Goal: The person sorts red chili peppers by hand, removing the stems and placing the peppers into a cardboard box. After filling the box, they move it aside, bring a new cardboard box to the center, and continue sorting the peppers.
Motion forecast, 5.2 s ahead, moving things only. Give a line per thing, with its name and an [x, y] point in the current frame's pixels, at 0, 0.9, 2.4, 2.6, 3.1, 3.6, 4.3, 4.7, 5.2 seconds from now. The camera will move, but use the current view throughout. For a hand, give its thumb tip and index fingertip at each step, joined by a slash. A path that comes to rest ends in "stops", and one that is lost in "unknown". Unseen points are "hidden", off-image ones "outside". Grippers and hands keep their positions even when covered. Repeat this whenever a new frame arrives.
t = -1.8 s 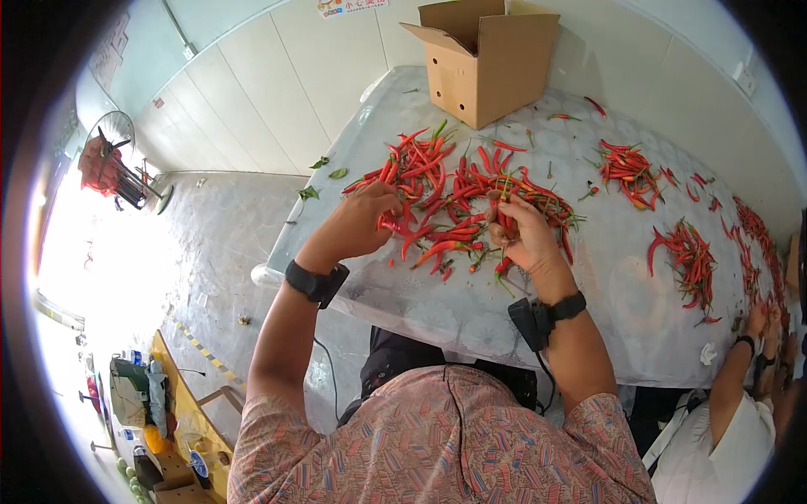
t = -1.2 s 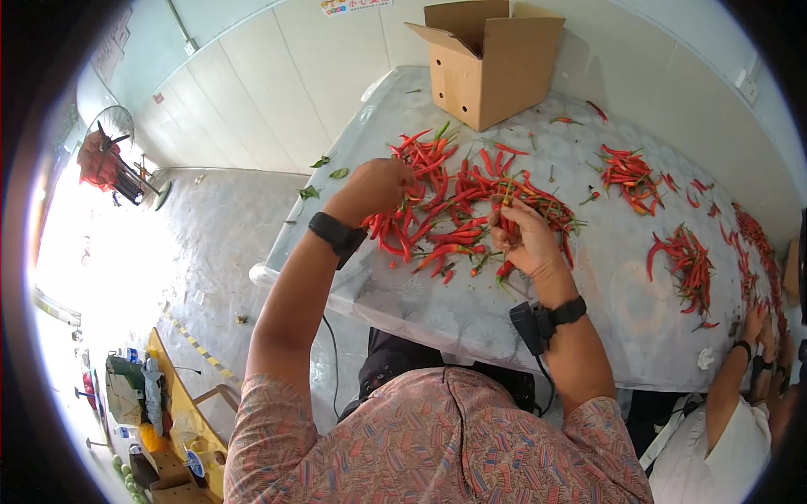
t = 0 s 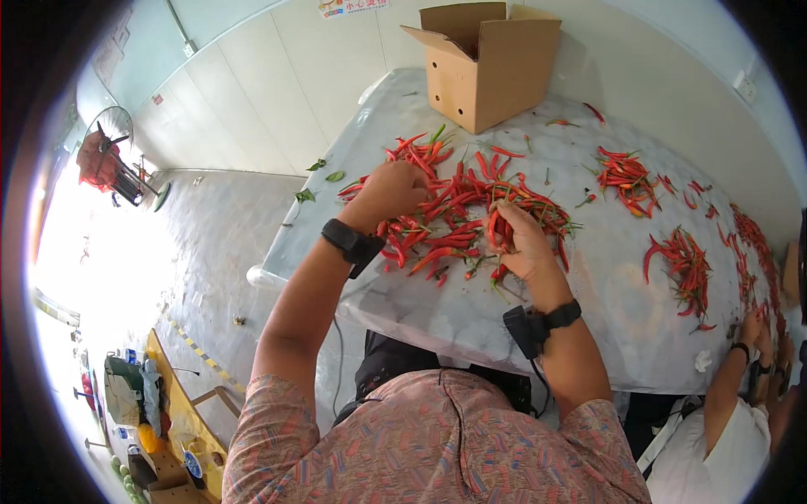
left hand: [425, 194]/[420, 191] [431, 218]/[428, 210] [397, 192]/[401, 177] [413, 175]/[423, 153] [422, 176]/[429, 155] [386, 148]/[383, 130] [406, 184]/[407, 179] [399, 152]/[396, 149] [350, 215]/[344, 209]

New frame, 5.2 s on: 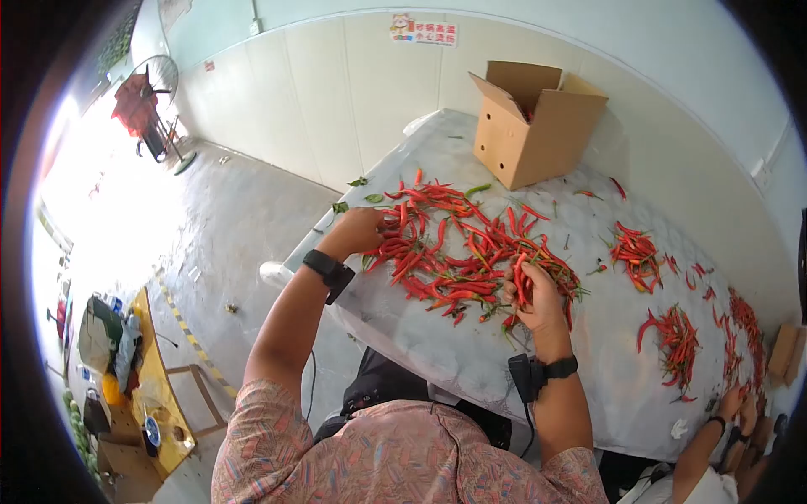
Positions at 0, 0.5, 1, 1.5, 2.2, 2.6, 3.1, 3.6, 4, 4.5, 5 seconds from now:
left hand: [383, 238]/[377, 230] [392, 217]/[392, 214] [491, 277]/[491, 270] [429, 279]/[434, 260] [374, 250]/[381, 244] [364, 240]/[374, 231] [417, 284]/[437, 256] [408, 227]/[413, 212] [458, 288]/[472, 266] [457, 291]/[468, 274] [454, 285]/[458, 279]

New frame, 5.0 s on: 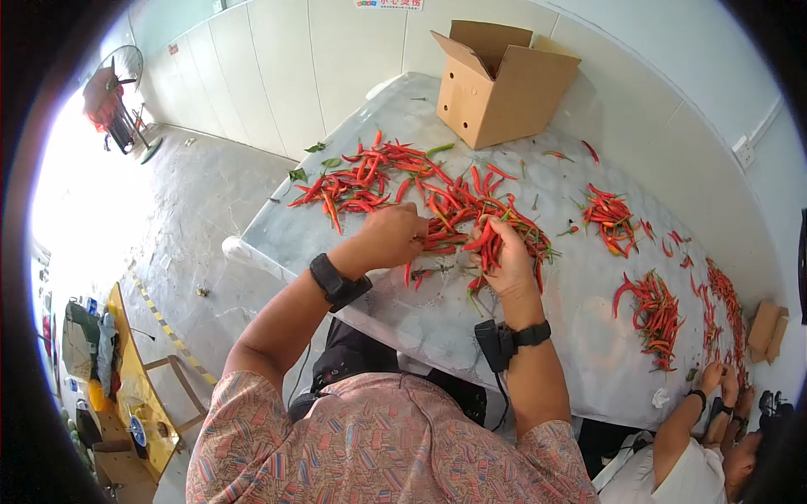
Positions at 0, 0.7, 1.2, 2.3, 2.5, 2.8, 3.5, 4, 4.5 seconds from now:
bunch of red chili peppers: [489, 246] [488, 245] [485, 248] [522, 241] [532, 241] [530, 240] [522, 241] [534, 242] [532, 241]
left hand: [414, 248]/[419, 240] [424, 238]/[421, 230] [461, 234]/[459, 227] [502, 211]/[512, 195] [509, 238]/[532, 218] [496, 232]/[502, 221] [404, 176]/[415, 157] [437, 236]/[443, 232] [419, 186]/[420, 185]
right hand: [496, 217]/[485, 220] [496, 215]/[483, 220] [478, 223]/[476, 223] [536, 211]/[525, 215] [549, 212]/[541, 216] [547, 214]/[539, 217] [535, 215]/[529, 213] [546, 215]/[542, 213] [544, 214]/[540, 212]

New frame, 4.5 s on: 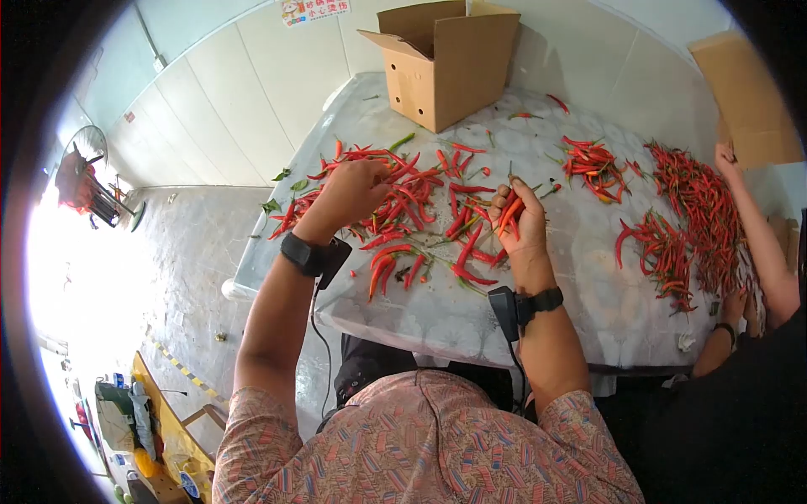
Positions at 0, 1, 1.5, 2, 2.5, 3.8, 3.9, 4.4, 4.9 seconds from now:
bunch of red chili peppers: [511, 212] [538, 209] [556, 211] [554, 211] [534, 211] [608, 262] [632, 307] [577, 231] [473, 231]
left hand: [380, 188]/[382, 185] [453, 207]/[456, 199] [511, 243]/[525, 202] [474, 219]/[480, 210] [475, 175]/[474, 148] [429, 225]/[436, 212] [431, 223]/[438, 208] [427, 212]/[427, 202] [451, 223]/[457, 210]
right hand: [516, 181]/[512, 179] [551, 181]/[547, 185] [572, 187]/[566, 191] [572, 188]/[566, 192] [544, 185]/[539, 187] [620, 243]/[617, 246] [651, 280]/[643, 286] [586, 196]/[579, 202] [463, 199]/[463, 197]

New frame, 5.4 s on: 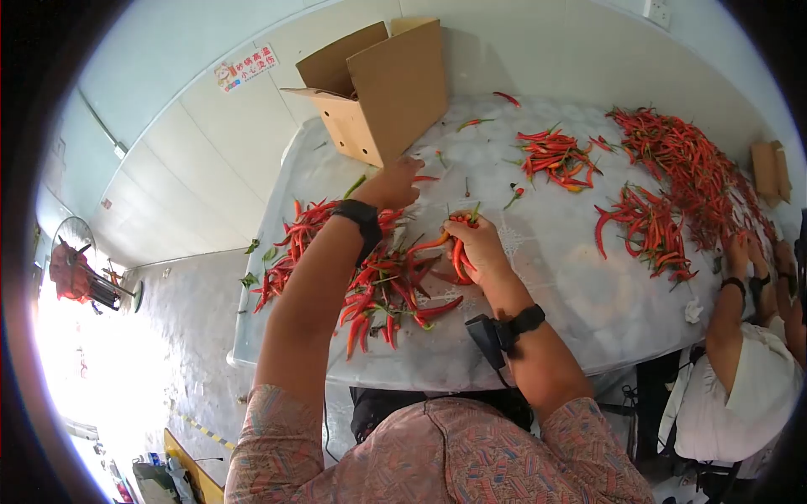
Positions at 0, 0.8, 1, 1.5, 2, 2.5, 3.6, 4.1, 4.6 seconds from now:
bunch of red chili peppers: [459, 249] [481, 235] [476, 239] [466, 247] [444, 261] [454, 252] hidden hidden hidden
large open cardboard box: [604, 210] [604, 210] [604, 210] [604, 210] [604, 210] [604, 210] [599, 215] [464, 119] [464, 136]
left hand: [414, 187]/[418, 167] [444, 290]/[445, 272] [450, 309]/[456, 284] [393, 262]/[390, 252] [410, 257]/[399, 252] [388, 279]/[389, 269] [395, 335]/[395, 325] [394, 279]/[396, 272] [394, 264]/[391, 253]
right hand: [446, 223]/[449, 220] [478, 207]/[476, 209] [469, 213]/[467, 214] [453, 223]/[455, 222] [422, 247]/[421, 237] [438, 232]/[436, 223] [623, 206]/[643, 197] [460, 91]/[454, 72] [430, 248]/[428, 248]

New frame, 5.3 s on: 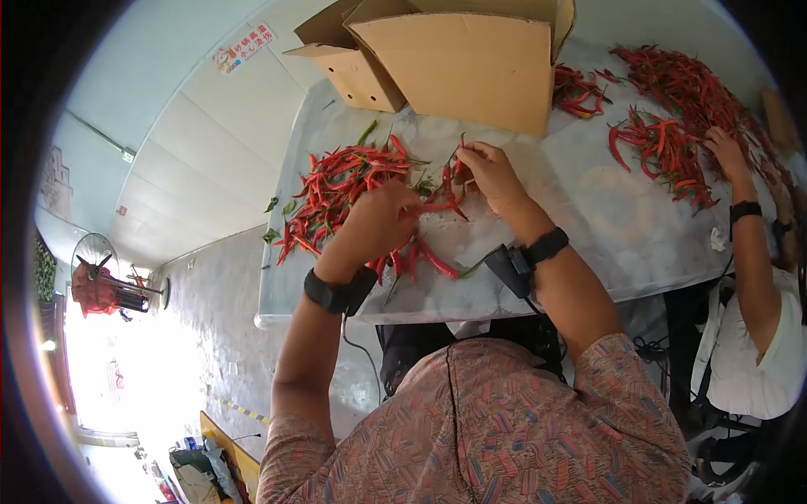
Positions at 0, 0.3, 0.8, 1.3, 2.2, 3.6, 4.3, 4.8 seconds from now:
small handful of red chili peppers: [458, 174] [469, 177] [479, 169] [487, 157] [482, 161] [460, 172] [453, 175] [441, 189]
long red chili with green stem: [439, 263] [441, 265] [419, 233] stops
left hand: [410, 219]/[414, 204] [417, 256]/[424, 241] [389, 218]/[391, 202] [461, 214]/[458, 205] [430, 210]/[426, 200] [389, 192]/[389, 184] [408, 271]/[392, 260] [403, 243]/[396, 236]
right hand: [457, 151]/[452, 160] [463, 150]/[452, 158] [477, 140]/[464, 146] [494, 131]/[481, 134] [477, 139]/[467, 146] [448, 163]/[447, 161] [445, 173]/[442, 170] [432, 177]/[430, 186]

